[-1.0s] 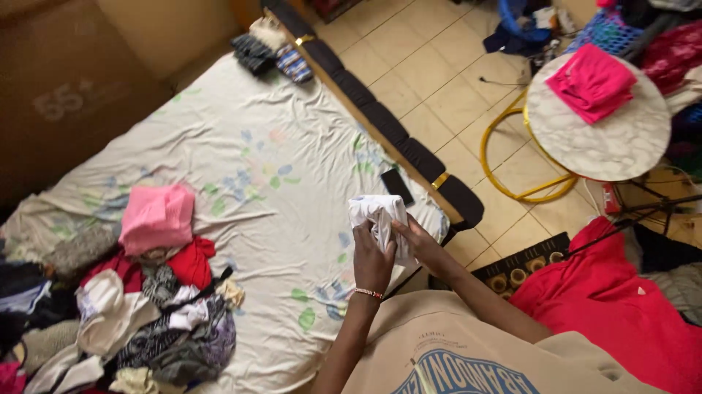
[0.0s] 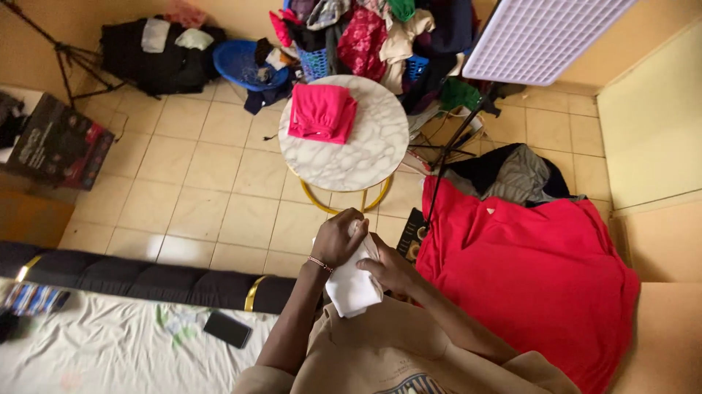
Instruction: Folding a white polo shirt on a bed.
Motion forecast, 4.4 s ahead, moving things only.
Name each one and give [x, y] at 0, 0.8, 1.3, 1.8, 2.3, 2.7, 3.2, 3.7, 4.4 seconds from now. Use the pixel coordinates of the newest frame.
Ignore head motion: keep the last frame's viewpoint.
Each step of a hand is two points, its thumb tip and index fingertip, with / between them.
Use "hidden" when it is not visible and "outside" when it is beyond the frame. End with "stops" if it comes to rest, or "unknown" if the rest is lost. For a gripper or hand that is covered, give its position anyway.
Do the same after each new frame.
folded white polo shirt: [353, 279] [360, 201] [364, 191] [379, 156] [386, 155] [386, 155] hidden hidden hidden
left hand: [366, 221]/[361, 218] [301, 131]/[305, 141] [326, 112]/[328, 116] [345, 111]/[335, 106] [298, 134]/[294, 136] [219, 172]/[217, 179] outside outside outside
right hand: [359, 264]/[359, 236] [336, 132]/[340, 135] [347, 124]/[350, 126] [375, 104]/[378, 105] [354, 117]/[356, 113] [263, 173]/[260, 176] [195, 346]/[201, 349] outside outside

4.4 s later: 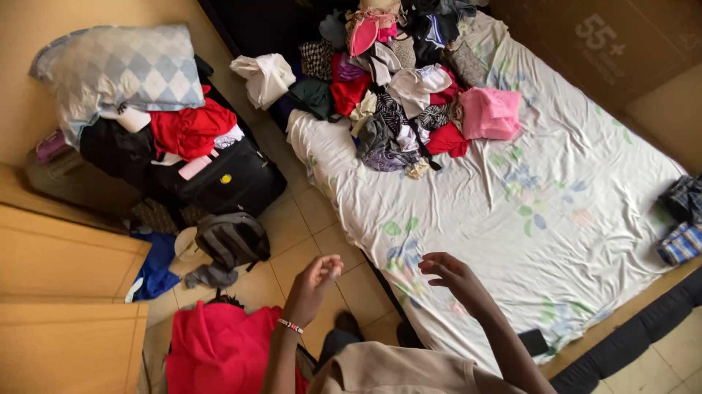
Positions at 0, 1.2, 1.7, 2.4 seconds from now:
left hand: [336, 270]/[337, 260] [255, 93]/[259, 96] [319, 60]/[321, 64] [334, 67]/[337, 70]
right hand: [432, 260]/[424, 255] [340, 73]/[340, 79] [376, 66]/[376, 67] [389, 42]/[386, 48]

